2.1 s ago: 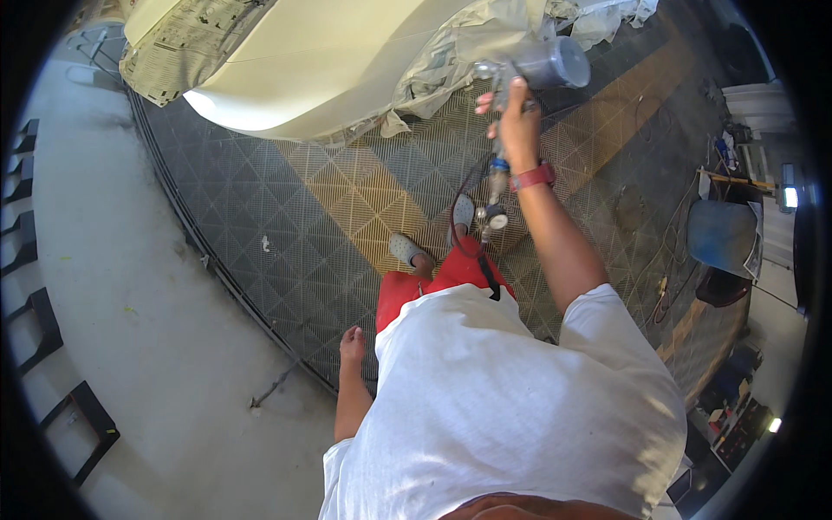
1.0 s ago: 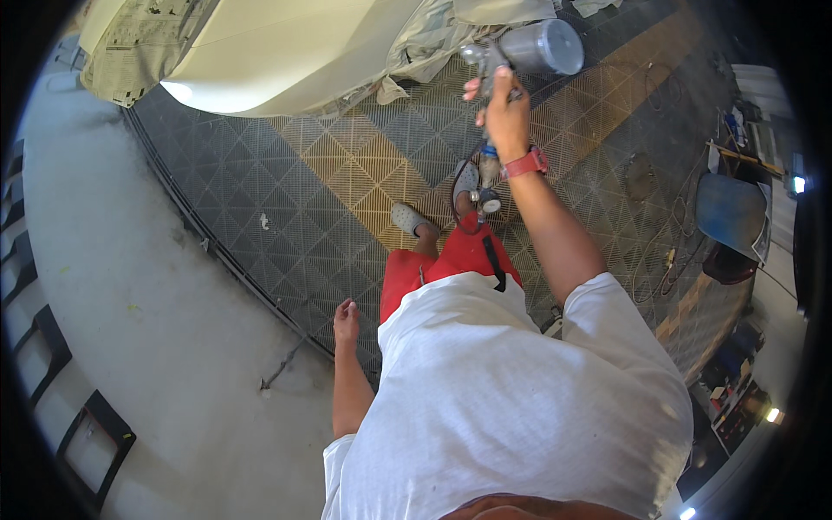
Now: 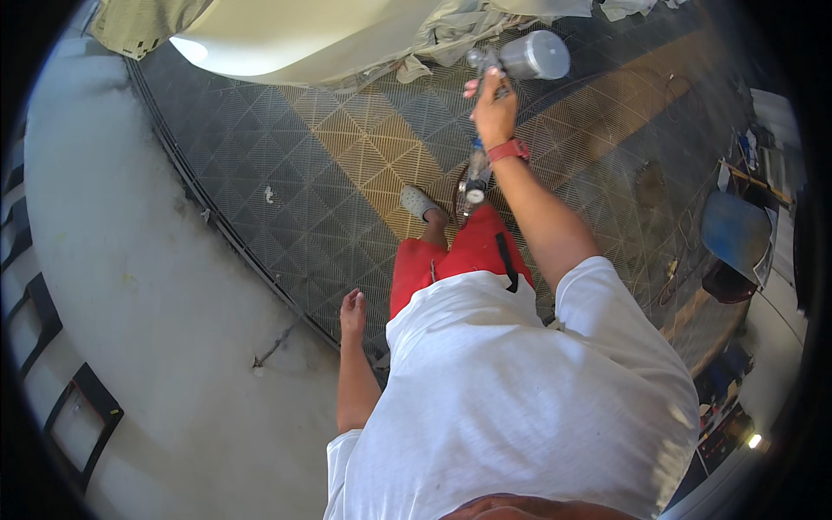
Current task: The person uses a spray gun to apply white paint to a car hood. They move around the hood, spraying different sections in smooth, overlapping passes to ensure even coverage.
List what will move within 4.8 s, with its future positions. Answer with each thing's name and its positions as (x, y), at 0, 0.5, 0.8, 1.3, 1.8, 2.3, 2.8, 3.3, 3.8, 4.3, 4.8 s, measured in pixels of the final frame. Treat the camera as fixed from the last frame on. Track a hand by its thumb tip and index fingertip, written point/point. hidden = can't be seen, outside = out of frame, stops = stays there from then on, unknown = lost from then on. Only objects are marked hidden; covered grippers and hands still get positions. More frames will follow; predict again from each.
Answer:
metal spray gun with paint cup: (495, 68) (340, 123) (438, 87) (392, 108) (412, 93) (420, 97) (504, 73) (625, 40) hidden hidden hidden
red air hose: (456, 201) (449, 178) (439, 222) (424, 217) (418, 203) (412, 195) (452, 217) (569, 224) (688, 162) (731, 96) (739, 67)
left hand: (360, 294)/(357, 290) (358, 305)/(354, 301) (372, 309)/(369, 307) (391, 291)/(389, 287) (413, 289)/(412, 287) (408, 270)/(405, 268) (453, 167)/(452, 155) (550, 96)/(557, 100) (677, 112)/(664, 121) (574, 103)/(563, 98) (609, 77)/(595, 74)
right hand: (485, 71)/(473, 80) (334, 134)/(337, 120) (434, 95)/(425, 106) (388, 119)/(384, 122) (411, 98)/(407, 108) (419, 102)/(411, 110) (500, 81)/(482, 85) (626, 49)/(592, 39) unknown

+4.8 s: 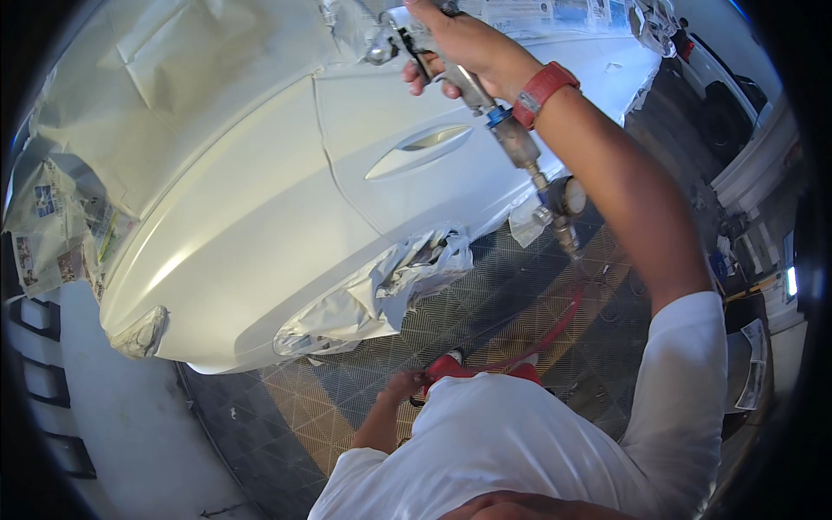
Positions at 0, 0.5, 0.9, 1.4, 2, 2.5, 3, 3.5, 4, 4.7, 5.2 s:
metal spray gun with paint cup: (419, 39) (596, 40) (630, 38) (640, 40) (587, 61) (427, 116) (514, 111) (628, 84) (650, 81) (584, 133) (450, 224)
red air hose: (543, 342) (644, 263) (667, 210) (661, 201) (634, 272) (565, 334) (592, 319) (643, 250) (648, 222) (572, 323) (504, 396)
left hand: (431, 379)/(426, 374) (518, 323)/(504, 323) (571, 284)/(555, 289) (583, 275)/(564, 285) (531, 350)/(516, 361) (508, 408)/(506, 417) (514, 394)/(504, 401) (552, 336)/(535, 347) (579, 303)/(564, 315) (510, 406)/(511, 419) (496, 464)/(504, 465)
right hand: (406, 5)/(404, 43) (594, 21)/(588, 44) (628, 20)/(619, 35) (633, 34)/(632, 49) (587, 43)/(572, 66) (398, 70)/(397, 116) (516, 94)/(506, 125) (635, 77)/(618, 89) (652, 76)/(642, 84) (594, 132)/(574, 149) (456, 232)/(438, 234)

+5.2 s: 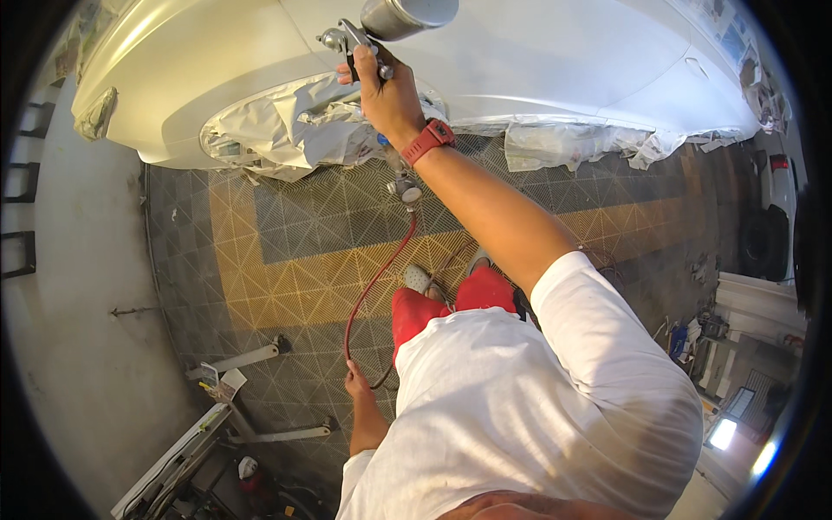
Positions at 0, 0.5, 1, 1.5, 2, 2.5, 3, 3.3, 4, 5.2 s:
metal spray gun with paint cup: (364, 45) (453, 43) (457, 1) (572, 7) outside (540, 71) (690, 121) (712, 130) (548, 88) (663, 134)
red air hose: (368, 285) (353, 258) (442, 272) (502, 287) (430, 280) (453, 264) (578, 244) (599, 234) (461, 287) (567, 245)
left hand: (349, 359)/(358, 366) (344, 343)/(355, 351) (375, 324)/(376, 332) (400, 312)/(395, 314) (377, 321)/(375, 330) (382, 323)/(375, 335) (474, 281)/(455, 286) (494, 277)/(476, 285) (381, 339)/(375, 352) (466, 293)/(453, 299)
right hand: (358, 52)/(352, 55) (446, 47)/(430, 52) outside outside outside/(373, 10) (536, 79)/(518, 80) (695, 125)/(676, 122) (716, 128)/(700, 127) (545, 91)/(527, 98) (669, 139)/(650, 140)

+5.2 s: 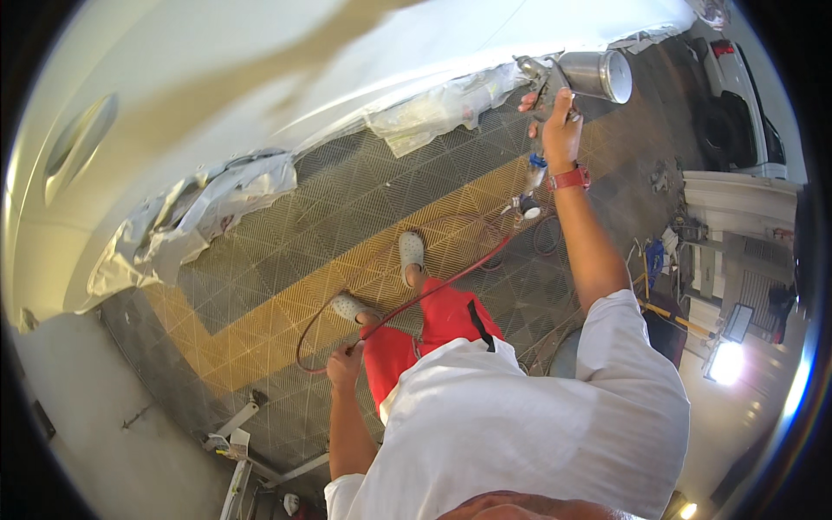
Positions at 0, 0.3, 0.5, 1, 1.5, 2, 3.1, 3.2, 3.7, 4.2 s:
metal spray gun with paint cup: (553, 81) (603, 77) (593, 81) (325, 177) (266, 203) (502, 117) (342, 171) (303, 188) (387, 145) (517, 93)
red air hose: (435, 287) (454, 256) (430, 258) (337, 353) (343, 357) (415, 287) (361, 330) (353, 337) (385, 310) (437, 247)
left hand: (360, 343)/(352, 349) (377, 327)/(367, 334) (363, 335)/(356, 343) (312, 397)/(309, 402) (324, 404)/(320, 407) (360, 349)/(353, 353) (338, 390)/(334, 394) (339, 395)/(336, 399) (358, 373)/(352, 377) (381, 317)/(375, 322)
right hand: (564, 87)/(533, 96) (608, 72)/(581, 76) (598, 74)/(575, 80) (323, 190)/(315, 186) (258, 222)/(260, 212) (510, 124)/(488, 134) (345, 180)/(339, 176) (301, 203)/(300, 187) (386, 152)/(379, 157) (520, 90)/(508, 96)

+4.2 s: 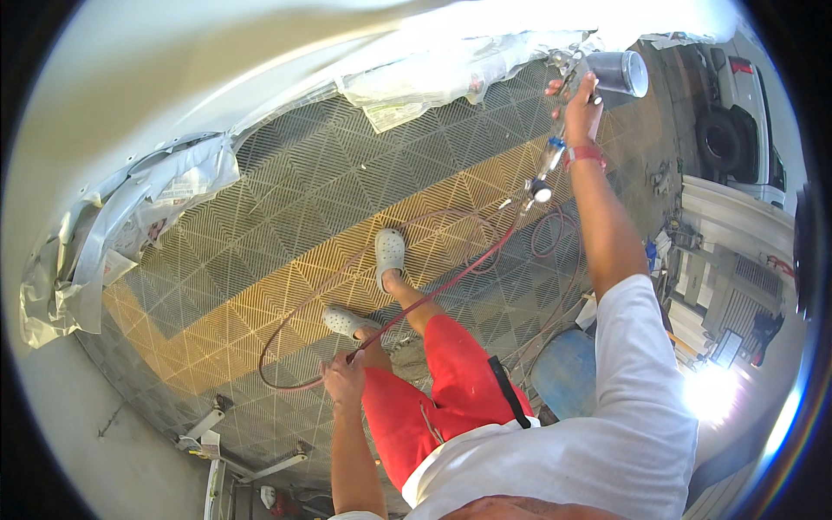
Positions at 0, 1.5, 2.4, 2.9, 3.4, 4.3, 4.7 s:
metal spray gun with paint cup: (580, 75) (489, 96) (303, 153) (233, 193) (54, 334) (671, 304) (708, 288)
red air hose: (442, 289) (404, 297) (347, 345) (275, 404) (265, 439) (392, 438) (525, 376)
left hand: (358, 355)/(350, 359) (369, 369)/(360, 372) (340, 413)/(338, 417) (311, 462)/(313, 464) (321, 459)/(326, 459) (296, 426)/(286, 421) (443, 340)/(428, 331)
right hand: (588, 73)/(564, 76) (491, 99)/(474, 103) (298, 164)/(298, 167) (229, 187)/(224, 198) (55, 352)/(69, 339) (691, 302)/(669, 271) (724, 289)/(710, 260)

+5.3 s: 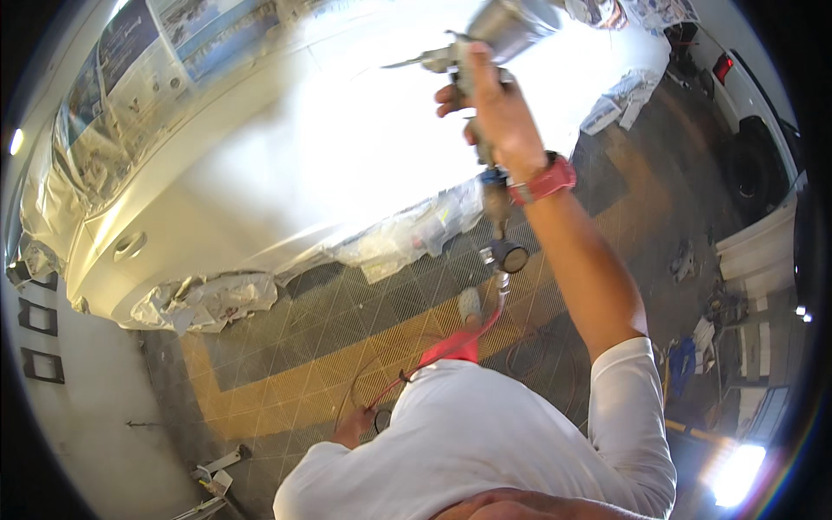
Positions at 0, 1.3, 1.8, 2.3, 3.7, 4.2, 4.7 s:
metal spray gun with paint cup: (472, 62) outside outside (427, 15) (599, 59) (655, 52) (658, 51)
red air hose: (442, 355) (599, 180) (581, 188) (485, 232) (567, 203) (644, 152) (656, 155)
left hand: (375, 408)/(370, 408) (474, 269)/(459, 277) (459, 279)/(447, 290) (428, 336)/(423, 354) (496, 319)/(493, 344) (550, 256)/(540, 278) (573, 241)/(562, 261)
right hand: (476, 49)/(450, 80) outside outside (420, 6)/(418, 35) (608, 58)/(590, 58) (647, 10)/(636, 19) (651, 15)/(644, 25)

